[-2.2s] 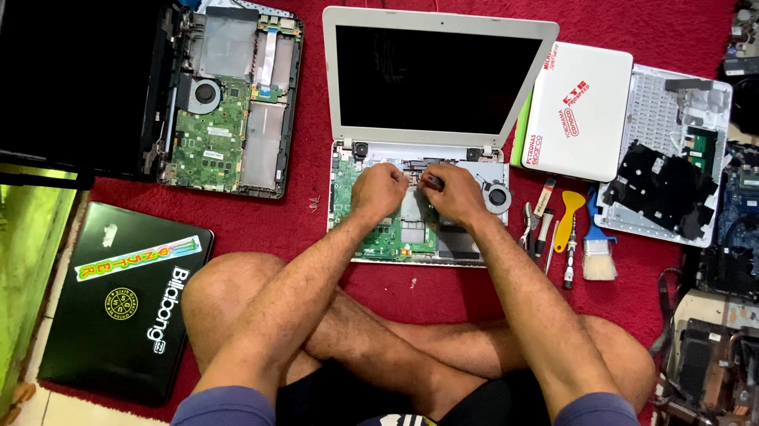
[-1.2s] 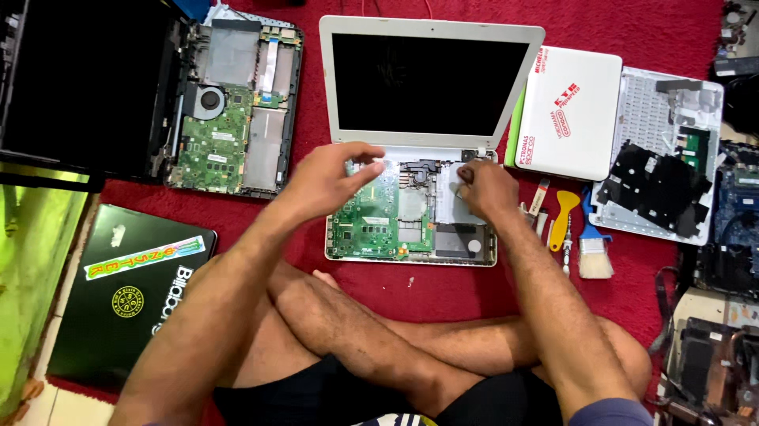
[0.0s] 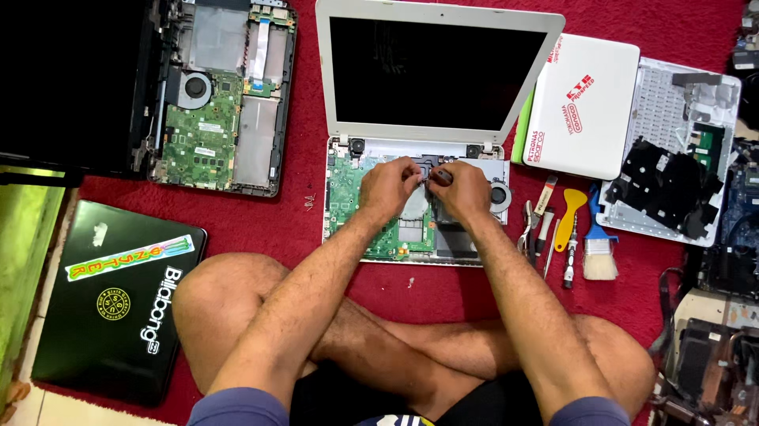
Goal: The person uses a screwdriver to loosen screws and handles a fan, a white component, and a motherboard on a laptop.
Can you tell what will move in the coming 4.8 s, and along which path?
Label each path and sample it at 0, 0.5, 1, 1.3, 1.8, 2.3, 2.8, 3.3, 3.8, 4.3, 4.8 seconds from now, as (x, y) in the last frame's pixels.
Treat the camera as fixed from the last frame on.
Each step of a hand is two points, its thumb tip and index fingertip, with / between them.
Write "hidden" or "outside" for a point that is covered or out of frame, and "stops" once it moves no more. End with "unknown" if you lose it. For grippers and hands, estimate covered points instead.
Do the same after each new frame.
screwdriver with dark brown handle: (439, 176) (442, 172) (441, 177) (441, 174) (433, 141) (407, 159) (405, 157) (400, 160) (405, 161) (435, 204) (422, 266)
left hand: (417, 181)/(419, 175) (421, 189)/(423, 183) (418, 183)/(419, 178) (412, 184)/(416, 168) (335, 168)/(340, 151) (344, 173)/(339, 162) (333, 169)/(330, 163) (333, 169)/(331, 162) (334, 171)/(330, 164) (363, 193)/(363, 187) (383, 267)/(384, 260)
right hand: (429, 187)/(434, 175) (426, 184)/(432, 178) (433, 184)/(436, 177) (433, 182)/(435, 172) (427, 144)/(433, 126) (396, 161)/(400, 160) (392, 163)/(400, 159) (391, 165)/(404, 161) (395, 167)/(406, 161) (431, 212)/(437, 196) (411, 268)/(421, 256)

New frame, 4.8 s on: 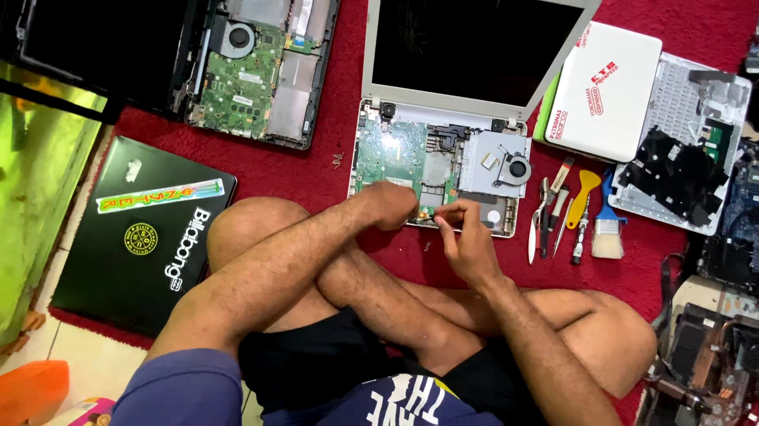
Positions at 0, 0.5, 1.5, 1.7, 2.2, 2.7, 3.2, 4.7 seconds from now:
screwdriver with dark brown handle: (448, 218) (440, 220) (426, 223) hidden hidden hidden hidden (446, 171)
left hand: (405, 224)/(405, 220) (402, 220)/(406, 217) (399, 217)/(412, 222) (399, 212)/(409, 209) (400, 213)/(406, 211) (401, 207)/(403, 204) (405, 205)/(405, 204) (350, 131)/(342, 126)
right hand: (438, 219)/(448, 209) (431, 224)/(438, 214) (423, 229)/(431, 222) (426, 226)/(434, 229) (422, 224)/(419, 225) (430, 228)/(424, 215) (434, 223)/(428, 220) (444, 172)/(451, 167)

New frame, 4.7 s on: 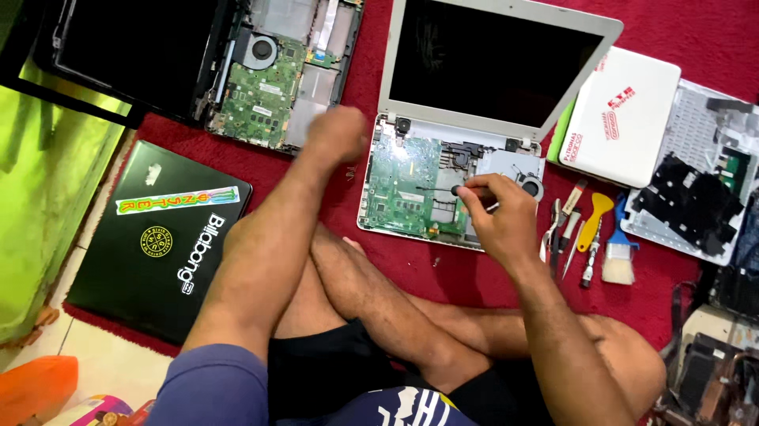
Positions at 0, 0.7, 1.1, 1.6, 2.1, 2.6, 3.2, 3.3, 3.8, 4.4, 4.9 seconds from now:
screwdriver with dark brown handle: (460, 191) (402, 133) (384, 131) hidden hidden hidden hidden hidden hidden hidden hidden
left hand: (366, 144)/(358, 139) (344, 134)/(344, 137) (351, 134)/(351, 136) (338, 111)/(341, 106) (350, 109)/(354, 109) (357, 82)/(363, 83) (350, 107)/(355, 112) (350, 108)/(355, 114) (352, 113)/(356, 119) (357, 119)/(358, 124) (356, 120)/(357, 123)
right hand: (458, 191)/(466, 187) (401, 134)/(405, 130) (388, 132)/(394, 130) (387, 132)/(390, 130) (388, 133)/(400, 131) (382, 129)/(380, 131) (383, 131)/(379, 117) (375, 124)/(378, 121) (382, 128)/(375, 121) stops

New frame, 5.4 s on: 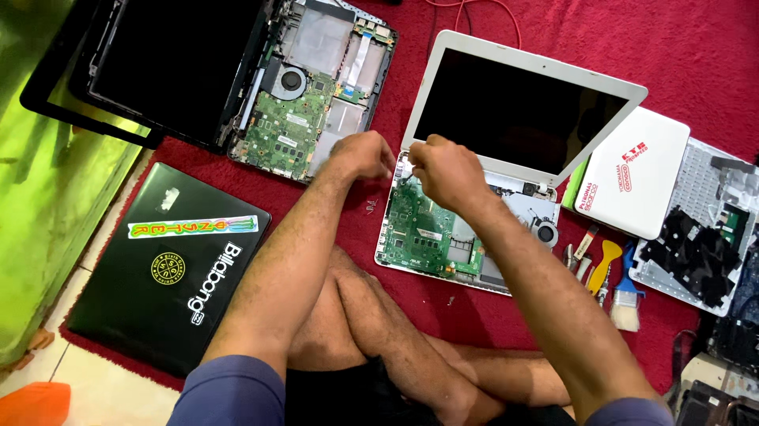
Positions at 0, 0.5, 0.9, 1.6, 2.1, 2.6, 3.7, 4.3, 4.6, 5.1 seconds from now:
left hand: (390, 179)/(393, 173) (394, 177)/(393, 176) (370, 186)/(370, 177) (376, 183)/(369, 168) (383, 167)/(381, 167) (390, 169)/(390, 169) (379, 170)/(378, 169) (376, 167)/(376, 165) (374, 164)/(372, 164) (400, 162)/(392, 160)
right hand: (416, 174)/(416, 167) (431, 152)/(432, 147) (434, 158)/(437, 157) (424, 160)/(419, 155) (415, 167)/(418, 139) (419, 157)/(424, 146) (438, 156)/(439, 155) (430, 158)/(433, 154) (408, 152)/(408, 152) (428, 170)/(418, 145)

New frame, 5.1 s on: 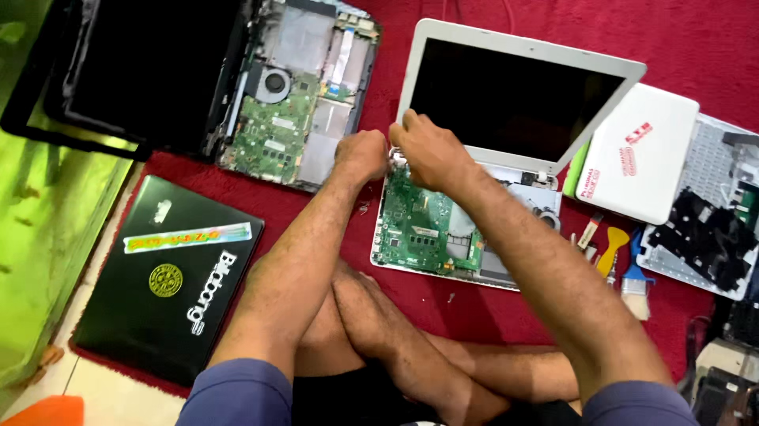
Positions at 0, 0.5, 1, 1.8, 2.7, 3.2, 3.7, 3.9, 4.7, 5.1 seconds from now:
screwdriver with dark brown handle: hidden hidden hidden (414, 156) (417, 174) (418, 170) (434, 155) (450, 135) (446, 142) (424, 161)
left hand: (389, 160)/(381, 158) (391, 165)/(391, 163) (391, 165)/(393, 164) (395, 165)/(398, 162) (375, 190)/(364, 169) (386, 163)/(380, 162) (391, 162)/(384, 162) (395, 166)/(390, 165) (410, 154)/(408, 156) (405, 154)/(405, 157)
right hand: (416, 167)/(404, 142) (415, 159)/(411, 135) (412, 151)/(415, 139) (420, 156)/(416, 153) (411, 189)/(410, 169) (416, 176)/(413, 170) (424, 162)/(425, 155) (444, 143)/(441, 127) (437, 138)/(451, 131) (422, 159)/(437, 154)

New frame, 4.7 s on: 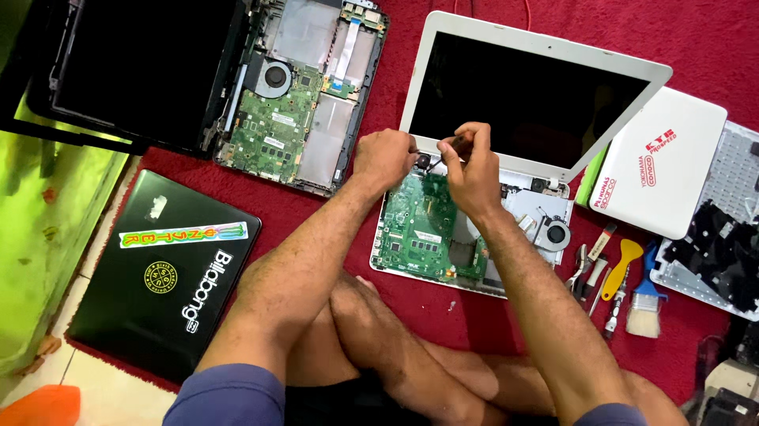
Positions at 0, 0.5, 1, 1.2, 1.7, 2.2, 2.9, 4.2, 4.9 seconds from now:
screwdriver with dark brown handle: (454, 146) (430, 164) (427, 167) (430, 163) (434, 164) (437, 162) (435, 167) (439, 166) (526, 191)
left hand: (415, 155)/(414, 158) (410, 155)/(410, 158) (408, 153)/(406, 157) (409, 153)/(407, 157) (407, 152)/(409, 157) (411, 154)/(412, 155) (411, 158)/(409, 160) (415, 167)/(413, 166) (368, 174)/(366, 166)
right hand: (445, 141)/(459, 135) (428, 162)/(444, 157) (437, 166)/(435, 152) (437, 164)/(428, 150) (439, 164)/(444, 145) (441, 161)/(452, 152) (439, 158)/(449, 155) (446, 165)/(449, 159) (522, 163)/(509, 192)

